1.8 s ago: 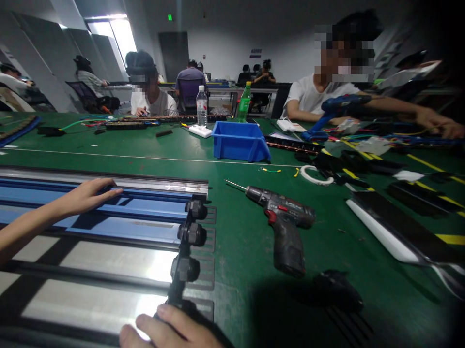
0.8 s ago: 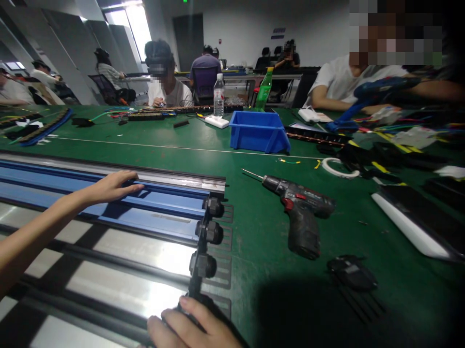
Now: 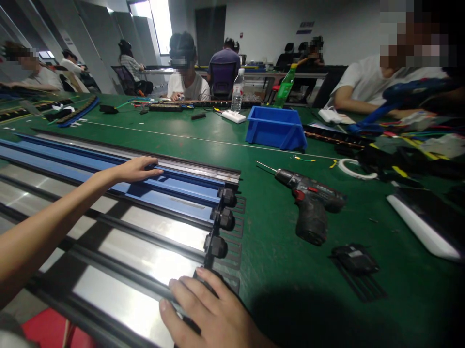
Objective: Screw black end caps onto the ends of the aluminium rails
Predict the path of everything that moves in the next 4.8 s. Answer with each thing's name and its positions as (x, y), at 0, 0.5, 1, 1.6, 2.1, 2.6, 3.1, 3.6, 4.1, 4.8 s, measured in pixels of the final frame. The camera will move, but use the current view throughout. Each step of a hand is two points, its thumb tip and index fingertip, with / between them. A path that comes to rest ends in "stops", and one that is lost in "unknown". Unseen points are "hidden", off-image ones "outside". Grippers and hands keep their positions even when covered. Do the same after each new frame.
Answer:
black end cap with cable gland: (355, 262) (355, 262) (361, 265) (323, 216) (253, 183) (249, 181) (250, 183) stops
left hand: (161, 173)/(157, 171) (160, 169)/(158, 171) (203, 160)/(192, 162) (235, 159)/(222, 167) (239, 159)/(234, 161) (252, 182)/(256, 175) (250, 179)/(251, 177) (249, 189)/(252, 180) (245, 186)/(252, 178) (245, 189)/(253, 178)
right hand: (171, 329)/(162, 305) outside/(160, 309) (347, 257)/(356, 249) (318, 214)/(327, 213) (253, 187)/(250, 171) (254, 187)/(249, 179) (272, 172)/(266, 167) (392, 222)/(384, 215) unknown

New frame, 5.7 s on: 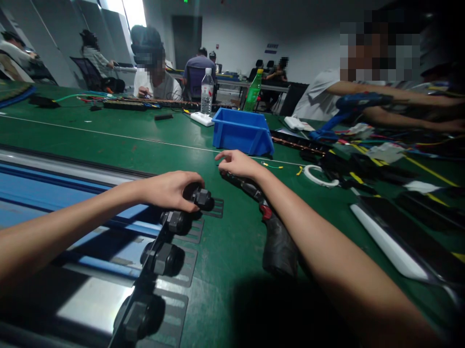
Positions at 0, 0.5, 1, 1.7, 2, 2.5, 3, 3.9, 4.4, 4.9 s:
black and red cordless drill: (273, 220) (273, 220) (273, 220) (273, 220) (273, 220) (273, 220) (286, 223) (279, 218) stops
right hand: (220, 168)/(215, 162) (220, 169)/(215, 164) (220, 169)/(215, 166) (220, 170)/(215, 166) (224, 160)/(221, 152) (274, 212)/(287, 224) (272, 229)/(289, 256) (275, 229)/(272, 209) (295, 227)/(304, 247) (270, 234)/(284, 259)

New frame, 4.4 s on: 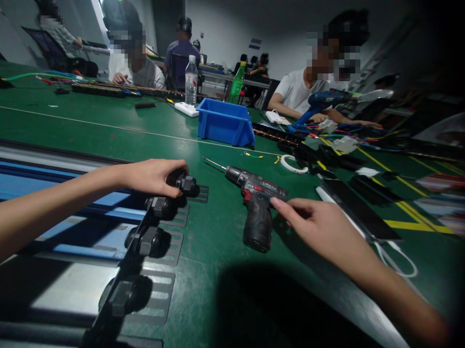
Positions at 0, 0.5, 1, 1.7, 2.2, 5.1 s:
black and red cordless drill: (259, 196) (260, 196) (270, 190) (302, 193) (272, 180) (262, 183)
small metal screw: (205, 159) (207, 159) (209, 153) (220, 136) (196, 150) (190, 173)
right hand: (270, 203)/(277, 221) (249, 212)/(261, 232) (273, 200)/(271, 209) (290, 194)/(272, 187) (268, 184)/(260, 191) (258, 191)/(254, 205)

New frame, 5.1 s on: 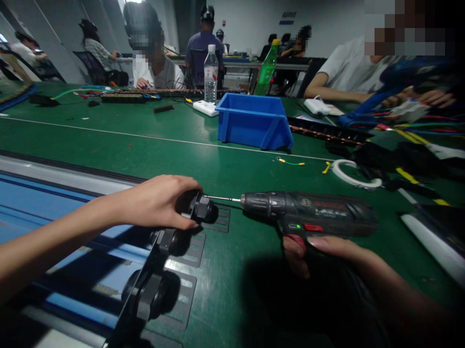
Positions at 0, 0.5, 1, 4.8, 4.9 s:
black and red cordless drill: (314, 222) (313, 223) hidden hidden outside
left hand: (197, 224)/(200, 203) (197, 224)/(200, 202) (198, 223)/(199, 203) (200, 194)/(199, 196) (199, 191)/(201, 191)

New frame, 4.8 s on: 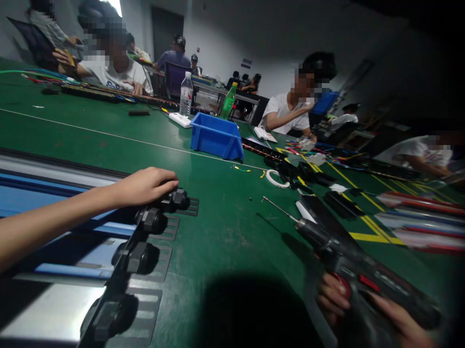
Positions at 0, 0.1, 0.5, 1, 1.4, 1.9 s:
black and red cordless drill: hidden (332, 251) (251, 200) stops
small metal screw: hidden (244, 187) (182, 164) (176, 171) stops
left hand: (178, 185)/(176, 188) (178, 182)/(179, 184) (176, 176)/(172, 170) (180, 183)/(172, 179) stops

